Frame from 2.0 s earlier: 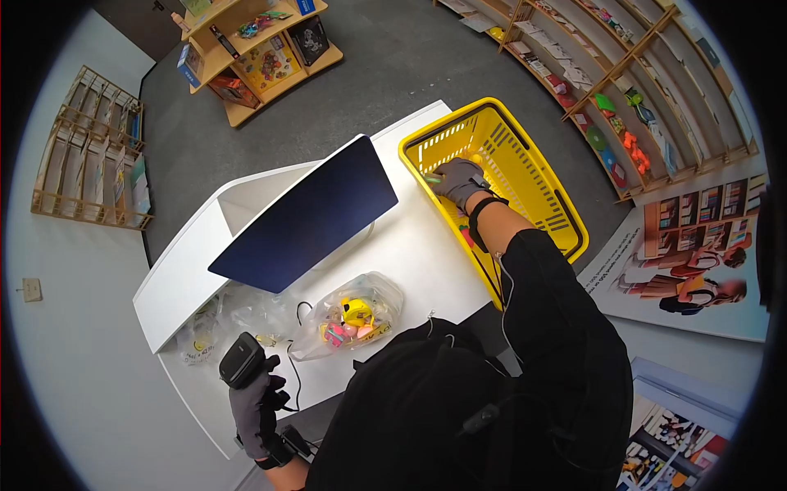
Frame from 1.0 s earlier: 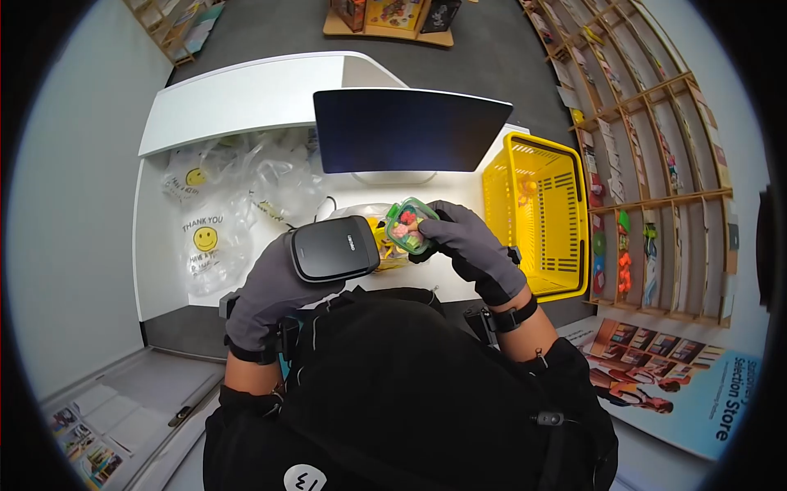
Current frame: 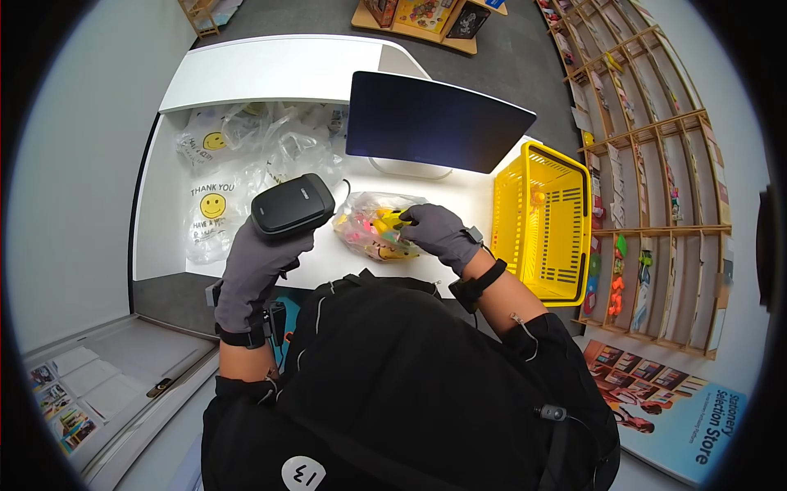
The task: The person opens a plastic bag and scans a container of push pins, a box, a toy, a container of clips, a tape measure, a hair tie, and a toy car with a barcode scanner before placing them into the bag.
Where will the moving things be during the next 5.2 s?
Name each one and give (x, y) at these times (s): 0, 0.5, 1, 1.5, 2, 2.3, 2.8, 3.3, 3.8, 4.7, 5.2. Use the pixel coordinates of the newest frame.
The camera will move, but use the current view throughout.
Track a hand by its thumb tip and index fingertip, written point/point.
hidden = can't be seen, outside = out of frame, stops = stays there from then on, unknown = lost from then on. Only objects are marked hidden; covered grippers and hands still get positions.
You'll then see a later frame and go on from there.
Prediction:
black barcode scanner: (293, 206) (305, 199) (329, 177) (330, 180) (325, 202) (334, 219) (344, 254) (301, 215) (303, 218) (313, 196) (324, 187)
purple hair tie: (520, 224) (520, 224) (520, 224) (534, 209) (593, 202) (499, 209) (421, 242) (404, 227) (392, 225) (382, 223) (382, 223)
left hand: (309, 235)/(300, 218) (322, 228)/(320, 209) (352, 205)/(343, 196) (348, 204)/(343, 193) (336, 234)/(335, 212) (340, 253)/(336, 224) (339, 289)/(344, 244) (308, 248)/(301, 233) (309, 249)/(303, 235) (326, 226)/(324, 210) (337, 215)/(331, 197)
right hand: (399, 229)/(405, 217) (555, 192)/(552, 188) (527, 212)/(528, 207) (536, 213)/(541, 216) (610, 203)/(598, 200) (542, 205)/(525, 196) (439, 259)/(428, 237) (408, 241)/(400, 225) (400, 238)/(397, 226) (527, 211)/(531, 201) (513, 198)/(515, 200)

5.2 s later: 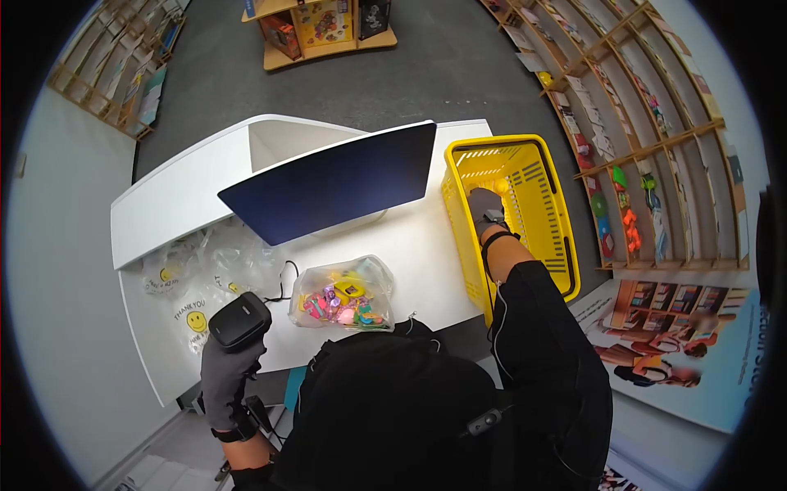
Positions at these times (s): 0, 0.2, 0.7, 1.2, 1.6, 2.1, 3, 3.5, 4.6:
black barcode scanner: (240, 322) (243, 321) (238, 337) (273, 345) (274, 369) (228, 358) (240, 336) (255, 330) (267, 366)
pale yellow coil hair tie: hidden hidden (488, 204) (451, 260) (314, 336) (318, 315) hidden hidden hidden
small yellow toy: (502, 187) (502, 187) (502, 187) (502, 187) (502, 187) (502, 187) (502, 187) (486, 197) (326, 331)
left hand: (257, 343)/(251, 324) (262, 343)/(254, 325) (254, 358)/(248, 346) (282, 374)/(275, 352) (283, 397)/(274, 368) (241, 379)/(235, 365) (259, 358)/(248, 336) (274, 353)/(265, 334) (277, 394)/(268, 361)
right hand: (468, 201)/(473, 200) (472, 201)/(475, 203) (483, 206)/(490, 205) (474, 252)/(456, 234) (329, 333)/(317, 327) (321, 317)/(330, 309) (494, 204)/(503, 186) (483, 201)/(489, 188) (330, 356)/(315, 328)

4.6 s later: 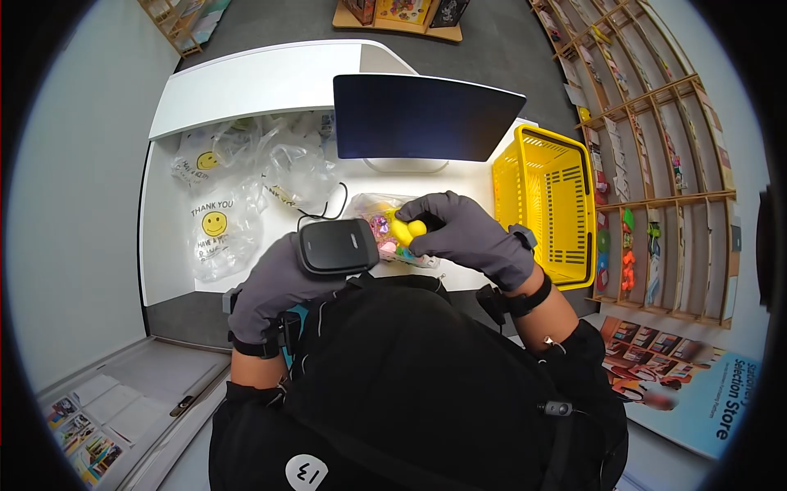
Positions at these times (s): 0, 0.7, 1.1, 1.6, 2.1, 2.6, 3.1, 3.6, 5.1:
black barcode scanner: (338, 247) (312, 254) (311, 261) (363, 303) (375, 323) (413, 300) (413, 274) (429, 260) (396, 259)
red strawberry toy: (507, 225) (507, 225) (507, 225) (507, 225) (522, 225) (546, 224) (480, 230) (449, 218) (431, 229)
left hand: (341, 280)/(338, 244) (325, 285)/(316, 257) (333, 291)/(323, 267) (392, 321)/(373, 301) (399, 326)/(386, 310) (430, 320)/(427, 294) (429, 303)/(411, 276) (445, 295)/(431, 252) (401, 291)/(387, 268)
right hand: (413, 250)/(400, 221) (395, 232)/(391, 219) (456, 216)/(447, 195) (525, 238)/(522, 223) (503, 221)/(504, 217) (550, 227)/(544, 221) (489, 238)/(478, 229) (453, 238)/(439, 231) (442, 240)/(422, 218)

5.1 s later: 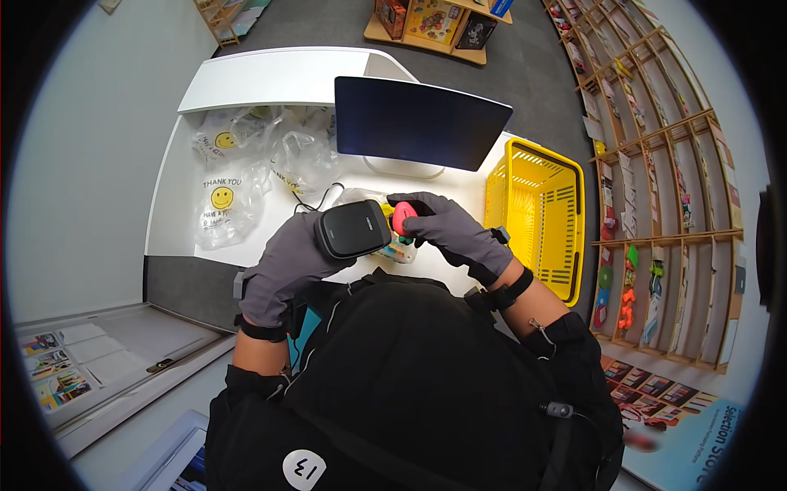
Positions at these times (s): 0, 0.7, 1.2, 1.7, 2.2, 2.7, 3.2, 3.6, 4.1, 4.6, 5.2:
black barcode scanner: (354, 228) (310, 215) (307, 226) (323, 235) (322, 244) (367, 239) (348, 238) (344, 239) (309, 225) (295, 232) (317, 240)
red strawberry toy: (403, 218) (391, 218) (376, 215) stops
round yellow-orange toy: hidden hidden hidden (492, 202) (518, 195) (477, 190) (399, 213) (392, 213) (391, 208) (362, 220) (362, 220)
left hand: (354, 256)/(347, 236) (322, 240)/(312, 224) (322, 249)/(315, 230) (346, 255)/(337, 242) (341, 260)/(334, 256) (377, 262)/(365, 240) (354, 267)/(338, 251) (348, 272)/(338, 247) (324, 248)/(311, 237) (312, 253)/(298, 237) (337, 261)/(329, 248)
right hand: (404, 222)/(391, 203) (392, 220)/(388, 206) (529, 172)/(525, 163) (498, 208)/(498, 192) (516, 199)/(522, 190) (480, 198)/(481, 181) (397, 237)/(373, 204) (393, 240)/(365, 201) (385, 216)/(376, 203) (437, 176)/(423, 166) (501, 196)/(510, 185)

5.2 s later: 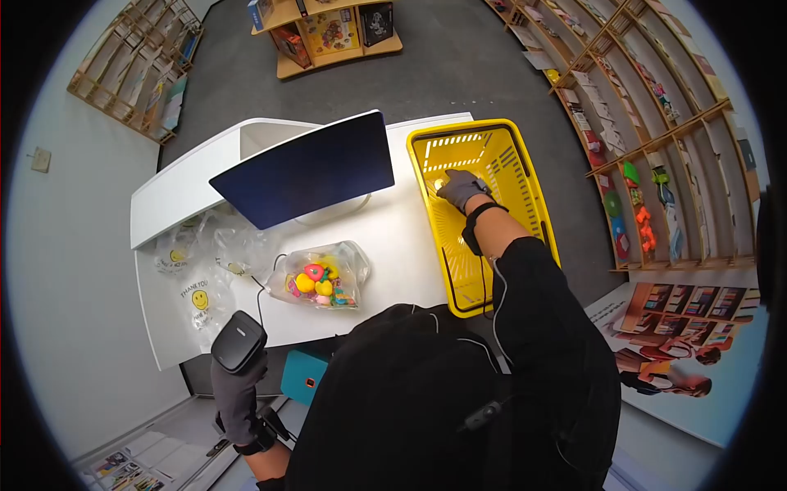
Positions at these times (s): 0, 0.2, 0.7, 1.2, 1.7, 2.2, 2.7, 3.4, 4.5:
black barcode scanner: (239, 342) (239, 356) (239, 357) (238, 360) (236, 359) (242, 338) (244, 364) (288, 306) (235, 291)
small pale yellow tape roll: (439, 184) (439, 184) (439, 184) (439, 193) (438, 201) hidden hidden (309, 285) (239, 311)
left hand: (259, 354)/(253, 343) (263, 363)/(254, 351) (262, 363)/(257, 354) (262, 367)/(254, 354) (256, 368)/(250, 357) (255, 347)/(250, 338) (265, 370)/(260, 362) (297, 332)/(286, 310) (243, 301)/(237, 298)
right hand: (439, 192)/(447, 174) (432, 191)/(440, 179) (452, 198)/(456, 193) (433, 193)/(434, 193) (446, 202)/(450, 199) (443, 209)/(438, 185) (426, 209)/(433, 207) (377, 250)/(386, 248) (304, 289)/(319, 265)

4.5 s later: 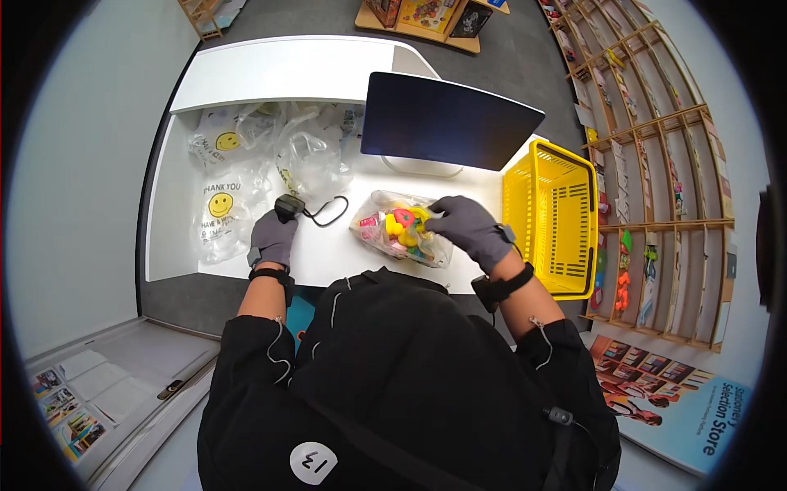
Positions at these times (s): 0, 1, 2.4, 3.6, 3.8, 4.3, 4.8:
clear plastic bag of colorful items: (401, 228) (411, 230) (413, 233) (411, 233) (409, 232) (408, 238) (407, 256)
left hand: (295, 223)/(284, 217) (377, 218)/(379, 200) (394, 176)/(403, 191) (399, 176)/(398, 187) (410, 171)/(412, 187) (390, 173)/(413, 199) (408, 181)/(441, 211)
right hand: (426, 230)/(436, 213) (470, 206)/(468, 187) (506, 188)/(455, 182) (499, 189)/(452, 183) (501, 189)/(454, 183) (485, 182)/(438, 180) (479, 200)/(424, 214)

